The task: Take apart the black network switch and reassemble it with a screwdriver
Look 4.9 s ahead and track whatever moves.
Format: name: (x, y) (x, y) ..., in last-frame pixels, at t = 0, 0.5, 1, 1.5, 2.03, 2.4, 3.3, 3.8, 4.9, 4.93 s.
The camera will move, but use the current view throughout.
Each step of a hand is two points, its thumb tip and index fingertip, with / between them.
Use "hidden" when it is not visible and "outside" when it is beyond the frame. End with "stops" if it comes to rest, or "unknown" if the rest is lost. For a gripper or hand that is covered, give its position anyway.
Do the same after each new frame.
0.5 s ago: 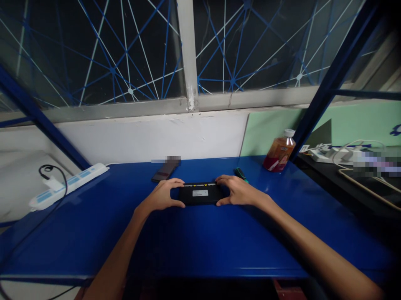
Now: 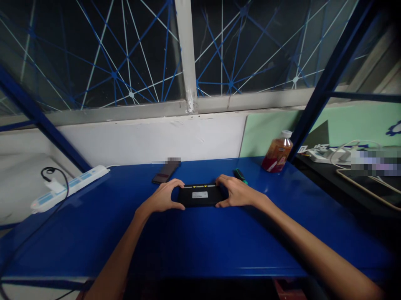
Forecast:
left hand: (185, 209)/(185, 190) (185, 208)/(185, 190) (184, 209)/(185, 191) (185, 209)/(185, 190) (186, 209)/(187, 190) (186, 210)/(189, 190) (190, 211)/(195, 191) (194, 212)/(196, 191) stops
right hand: (219, 207)/(217, 188) (219, 210)/(218, 188) (219, 209)/(218, 188) (219, 210)/(219, 189) (220, 210)/(218, 188) (219, 209)/(216, 188) (216, 212)/(213, 191) (209, 212)/(208, 191) stops

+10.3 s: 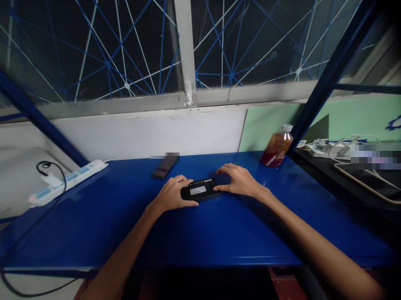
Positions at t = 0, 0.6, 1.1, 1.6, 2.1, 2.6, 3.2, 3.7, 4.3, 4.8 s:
black network switch: (198, 191) (198, 179) (201, 179) (200, 183) (201, 188) (201, 187) (201, 187) (201, 187) (200, 186) (197, 182)
left hand: (196, 205)/(194, 182) (199, 188)/(192, 174) (195, 181)/(193, 175) (193, 183)/(192, 178) (196, 187)/(193, 184) (195, 187)/(193, 184) (194, 188)/(193, 185) (195, 188)/(194, 184) (193, 188)/(195, 183) (199, 192)/(196, 177)
right hand: (215, 188)/(218, 175) (202, 178)/(205, 195) (207, 174)/(210, 187) (206, 178)/(212, 191) (206, 183)/(218, 194) (207, 182)/(218, 190) (208, 181)/(218, 189) (207, 182)/(217, 190) (207, 179)/(216, 190) (203, 180)/(208, 190)

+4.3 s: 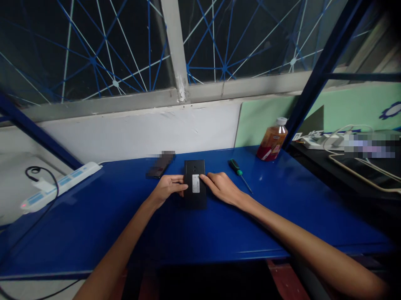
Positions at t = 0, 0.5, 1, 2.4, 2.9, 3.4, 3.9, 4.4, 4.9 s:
black network switch: (195, 184) (193, 180) (188, 185) (189, 191) (189, 190) (189, 190) (189, 190) (188, 189) (190, 186)
green and black screwdriver: (238, 171) (238, 171) (241, 171) (226, 157) (227, 155) (227, 155) (227, 154) (233, 152) (233, 150)
left hand: (189, 186)/(191, 180) (195, 190)/(192, 175) (192, 197)/(188, 177) (212, 201)/(214, 179) (214, 180)/(211, 174) (212, 179)/(211, 180) (211, 179)/(213, 179) (217, 193)/(213, 170) (210, 194)/(209, 167)
right hand: (203, 177)/(212, 187) (198, 178)/(203, 187) (225, 155)/(230, 162) (224, 155)/(227, 157) (228, 149)/(229, 154) (228, 149)/(228, 153) (229, 150)/(228, 151) (233, 146)/(236, 144) (235, 145)/(240, 144)

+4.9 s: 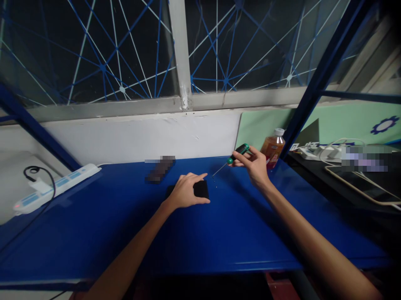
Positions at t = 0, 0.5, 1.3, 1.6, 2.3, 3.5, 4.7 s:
black network switch: (189, 192) (192, 182) (192, 183) stops
left hand: (209, 201)/(209, 174) (205, 189)/(203, 163) (206, 189)/(204, 165) (207, 190)/(205, 165) (207, 193)/(205, 166) stops

